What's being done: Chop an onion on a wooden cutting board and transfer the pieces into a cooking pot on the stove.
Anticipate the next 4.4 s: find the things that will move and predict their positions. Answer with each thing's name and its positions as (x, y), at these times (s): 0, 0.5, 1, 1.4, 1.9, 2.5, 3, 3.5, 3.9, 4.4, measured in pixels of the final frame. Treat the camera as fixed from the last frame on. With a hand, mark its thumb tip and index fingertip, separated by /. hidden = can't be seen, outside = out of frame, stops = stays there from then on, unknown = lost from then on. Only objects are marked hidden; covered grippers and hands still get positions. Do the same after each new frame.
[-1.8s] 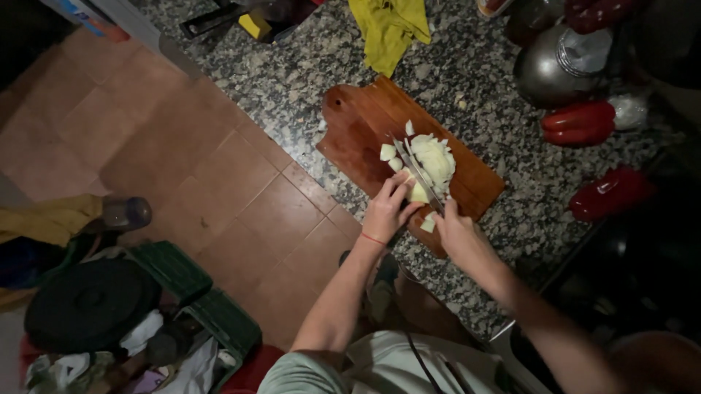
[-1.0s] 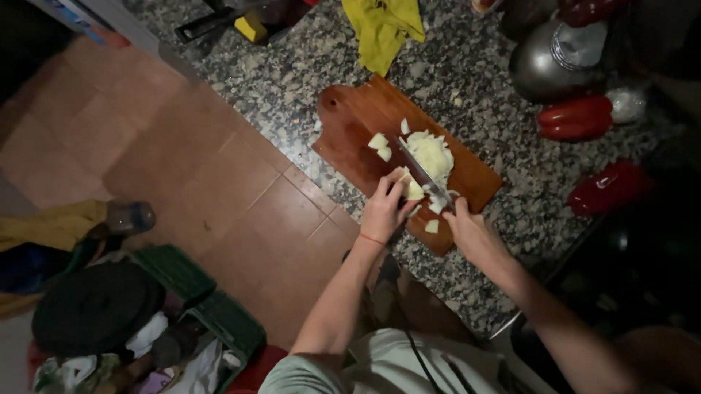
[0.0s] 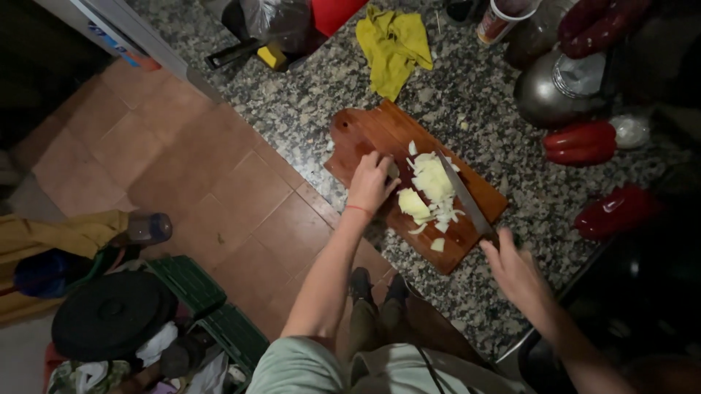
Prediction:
kitchen knife: (467, 200) (417, 188) (359, 170) (338, 151) (340, 149) (337, 144) (335, 145) (338, 143) (335, 136) (333, 135)
pair of small onion pieces: (392, 169) (347, 147) (297, 123) (302, 126) (297, 119) (290, 117) (291, 117) (293, 116) (295, 119) (302, 123)
left hand: (396, 180)/(390, 159) (375, 170)/(382, 162) (327, 153)/(332, 136) (323, 155)/(324, 151) stops
right hand: (486, 244)/(495, 246) (422, 229)/(434, 236) (358, 202)/(371, 208) (341, 176)/(354, 184) (340, 176)/(352, 182) (335, 174)/(349, 177) (337, 176)/(350, 179) (337, 177)/(351, 179) (336, 170)/(350, 172) (332, 163)/(345, 164)

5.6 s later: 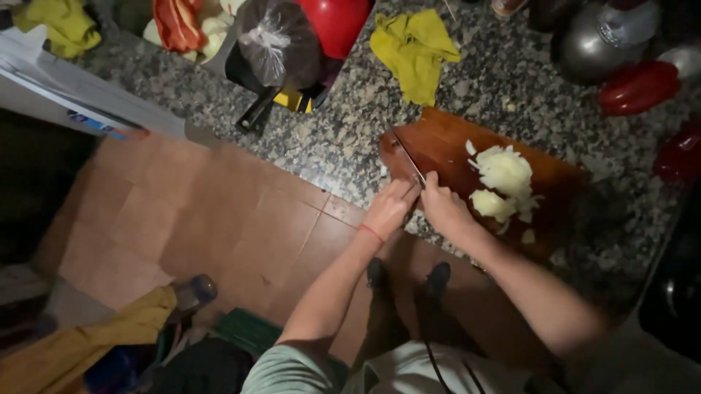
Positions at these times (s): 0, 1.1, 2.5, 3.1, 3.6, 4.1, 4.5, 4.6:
kitchen knife: (415, 167) (456, 181) (445, 175) (428, 177) (423, 167) (423, 170) (427, 173) (428, 177)
left hand: (409, 201)/(419, 184) (427, 183)/(423, 168) (418, 182)/(419, 163) (419, 177)/(414, 174) (418, 180)/(411, 179) (417, 179)/(415, 177) (419, 181)/(413, 168) (417, 179)/(412, 171)
right hand: (423, 191)/(435, 184) (464, 214)/(479, 217) (456, 207)/(466, 209) (434, 205)/(448, 211) (427, 192)/(442, 192) (427, 205)/(442, 205) (432, 203)/(449, 199) (429, 211)/(447, 207)

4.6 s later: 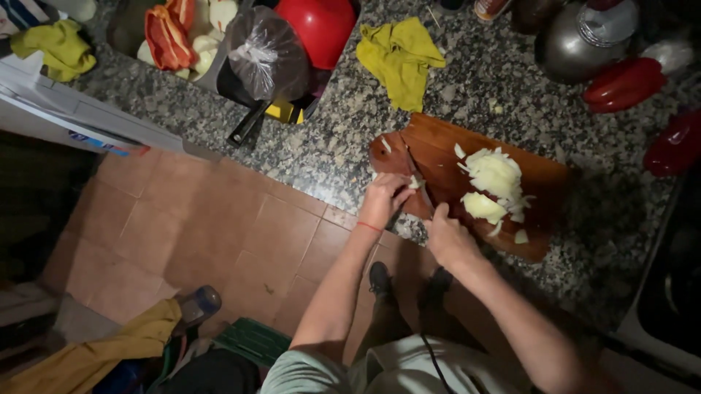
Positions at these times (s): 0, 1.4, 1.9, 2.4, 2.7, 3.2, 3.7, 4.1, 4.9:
kitchen knife: (423, 187) (443, 179) (486, 187) (547, 234) (568, 248) (553, 255) (554, 256) (536, 252) (533, 253)
pair of small onion pieces: (414, 183) (425, 188) (430, 196) (443, 190) stops
small onion piece: (520, 236) (520, 236) (520, 236) (520, 236) (520, 236) (535, 247) (539, 247) (538, 251) (533, 240)
left hand: (412, 190)/(407, 182) (382, 152)/(392, 134) (430, 191)/(428, 188) (511, 266)/(508, 257) (553, 274)/(546, 264) (558, 284)/(561, 261) (564, 286)/(565, 266) (566, 289)/(566, 267) (560, 288)/(562, 262)
right hand: (425, 221)/(442, 216) (450, 219)/(462, 216) (501, 228)/(515, 220) (591, 270)/(602, 261) (620, 279)/(629, 272) (609, 267)/(618, 252) (604, 260)/(611, 248) (589, 261)/(597, 248) (580, 266)/(587, 252)

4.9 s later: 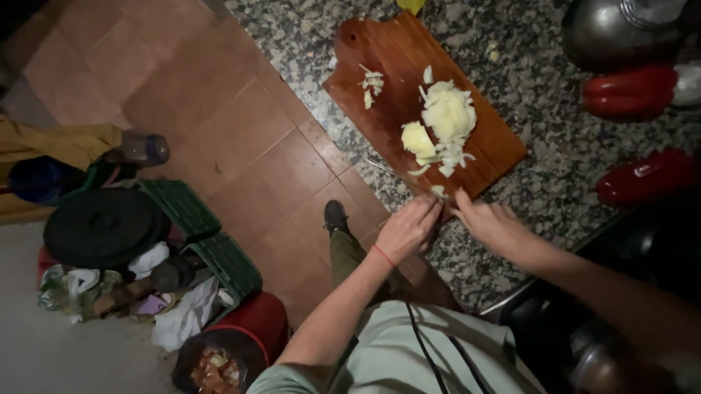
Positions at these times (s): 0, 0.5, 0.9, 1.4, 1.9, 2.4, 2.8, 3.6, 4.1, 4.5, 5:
kitchen knife: (422, 188) (428, 191) (415, 181) (462, 194) (459, 199) (458, 205) (450, 205) (451, 198) (448, 200) (443, 196) (485, 189)
left hand: (426, 228)/(438, 202) (421, 233)/(438, 200) (428, 223)/(438, 196) (426, 199)/(432, 184) (435, 202)/(429, 194) (437, 200)/(430, 199) (438, 202)/(433, 196) (436, 199)/(427, 198) (436, 202)/(428, 200) (439, 207)/(431, 201) (432, 174)/(441, 156)
right hand: (453, 215)/(467, 207) (466, 219)/(478, 213) (452, 211)/(464, 201) (496, 224)/(508, 220) (494, 238)/(506, 236) (481, 240)/(497, 239) (471, 240)/(487, 235) (467, 231)/(484, 227) (462, 232)/(478, 227) (466, 235)/(482, 229) (499, 236)/(512, 237)

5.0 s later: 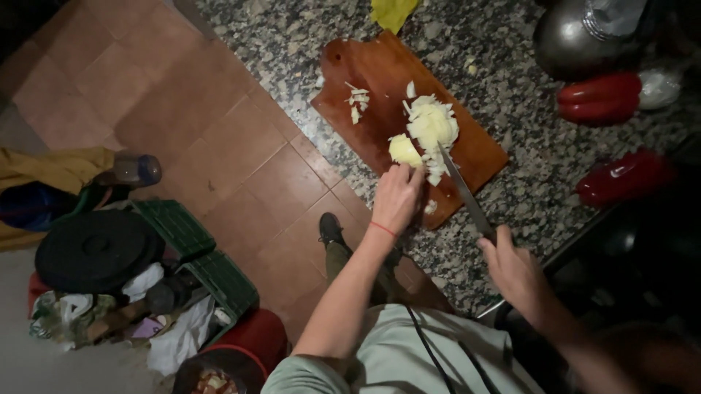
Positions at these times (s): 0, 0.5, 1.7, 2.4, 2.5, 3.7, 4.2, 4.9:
kitchen knife: (468, 197) (468, 217) (449, 207) (441, 208) (435, 202) (465, 207) (448, 210) (439, 209)
small onion piece: (430, 207) (430, 207) (423, 195) (423, 197) stops
left hand: (416, 184)/(423, 166) (427, 202)/(421, 190) (418, 210)/(416, 203) (424, 206)/(416, 207) (422, 208)/(417, 204) (407, 190)/(404, 183) (417, 209)/(408, 200) (415, 218)/(417, 211)
right hand: (483, 243)/(496, 243) (492, 260)/(501, 262) (471, 239)/(490, 237) (468, 247)/(484, 242) (462, 239)/(478, 233) (496, 251)/(510, 245) (475, 243)/(490, 242) (466, 241)/(483, 239)

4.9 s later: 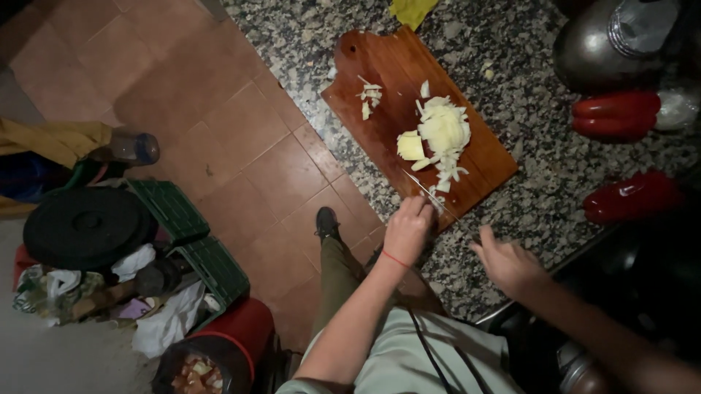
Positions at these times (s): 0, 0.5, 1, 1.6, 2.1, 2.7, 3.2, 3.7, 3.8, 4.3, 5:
kitchen knife: (448, 212) (446, 210) (441, 203) (436, 208) (444, 213) (461, 199) (494, 196) (442, 172) (421, 162) (370, 105) (340, 77)
left hand: (424, 219)/(427, 211) (423, 214)/(426, 207) (433, 208)/(421, 199) (424, 209)/(419, 206) (424, 206)/(413, 204) (428, 197)/(433, 186) (442, 186)/(438, 179) (370, 133)/(368, 125) (359, 119)/(353, 118) (316, 65)/(318, 58) (327, 63)/(328, 54)
right hand: (473, 247)/(490, 246) (466, 241)/(484, 237) (464, 233)/(479, 229) (458, 246)/(475, 244) (464, 247)/(481, 244) (492, 242)/(503, 242) (509, 241)/(525, 237) (459, 218)/(475, 214) (437, 206)/(451, 207) (366, 138)/(382, 148) (336, 106)/(353, 116)

